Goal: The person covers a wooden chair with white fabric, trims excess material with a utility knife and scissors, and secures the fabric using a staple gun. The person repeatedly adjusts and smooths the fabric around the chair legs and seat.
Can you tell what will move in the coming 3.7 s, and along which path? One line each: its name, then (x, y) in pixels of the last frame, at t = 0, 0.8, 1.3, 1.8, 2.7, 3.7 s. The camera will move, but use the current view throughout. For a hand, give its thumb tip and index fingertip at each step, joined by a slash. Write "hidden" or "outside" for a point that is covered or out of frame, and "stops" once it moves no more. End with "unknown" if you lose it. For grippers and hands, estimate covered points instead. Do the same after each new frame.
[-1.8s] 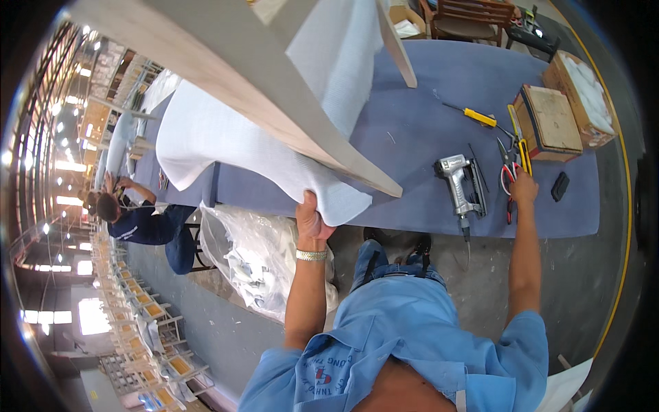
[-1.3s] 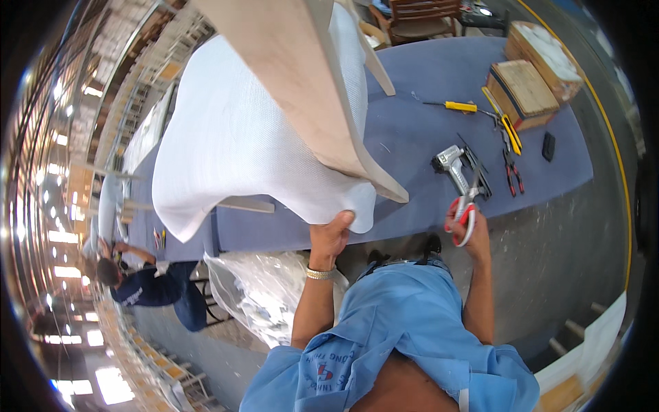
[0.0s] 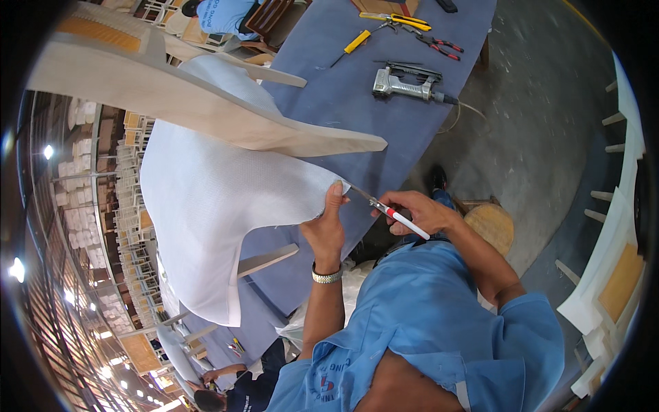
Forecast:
red and white handled scissors: (389, 212) (378, 222) (356, 215) (342, 211) (338, 206) (312, 202)
left hand: (336, 185)/(332, 182) (335, 196)/(332, 194) (332, 205)/(327, 200) (328, 208)/(324, 203) (307, 217)/(299, 199) (300, 219)/(296, 202)
right hand: (388, 234)/(380, 215) (376, 237)/(382, 226) (353, 231)/(360, 219) (337, 219)/(347, 217) (333, 213)/(337, 219) (298, 214)/(323, 205)

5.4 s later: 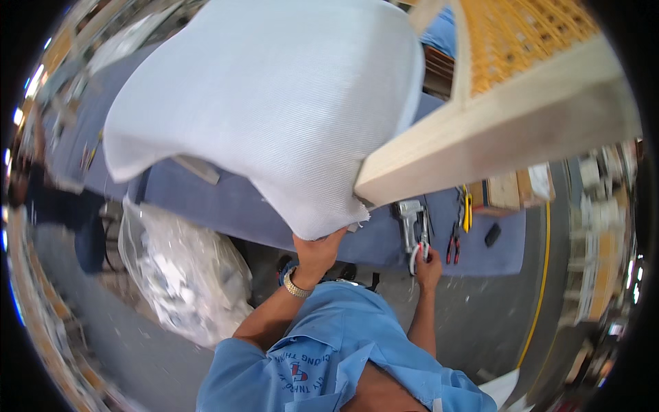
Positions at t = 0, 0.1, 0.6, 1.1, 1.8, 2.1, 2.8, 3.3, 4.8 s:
red and white handled scissors: (422, 245) (441, 219) (447, 207) stops
white upholstery fabric: (278, 108) (275, 108) (302, 83) (288, 102) (271, 56) (257, 59) (239, 50) (235, 43) (266, 83)
small white fabric scrap: (354, 224) (346, 222) (222, 290) hidden hidden hidden hidden hidden hidden
left hand: (337, 219)/(327, 205) (342, 219)/(336, 212) (213, 282)/(212, 286) (108, 145)/(99, 123) (376, 153)/(403, 112) (367, 159)/(402, 119) (366, 168)/(406, 122) (366, 168)/(410, 124) (377, 183)/(390, 123)
right hand: (413, 249)/(421, 249) (436, 224)/(441, 224) (430, 191)/(433, 187) (352, 231)/(374, 220) (319, 202)/(348, 171) (358, 216)/(357, 185) (357, 193)/(367, 186) (363, 196)/(383, 194) (347, 198)/(352, 177)

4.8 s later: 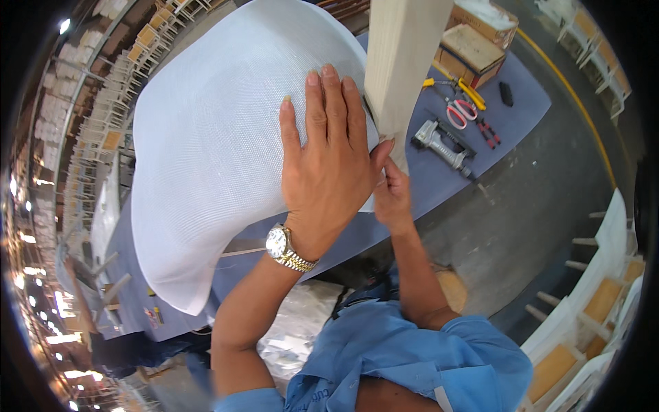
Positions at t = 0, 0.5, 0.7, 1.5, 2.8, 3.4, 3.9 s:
white upholstery fabric: (237, 144) (238, 145) (256, 153) (235, 145) (343, 163) (348, 157) (361, 134)
left hand: (382, 139)/(344, 85) (404, 182)/(369, 113) (295, 17)/outside (288, 57)/(229, 31) (365, 146)/(332, 80) (366, 128)/(331, 78) (374, 97)/(347, 53)
right hand: (372, 172)/(362, 152) (385, 162)/(374, 146) (377, 162)/(369, 146) (354, 177)/(344, 170) (366, 170)/(343, 137) (366, 176)/(356, 156) (381, 145)/(367, 129)

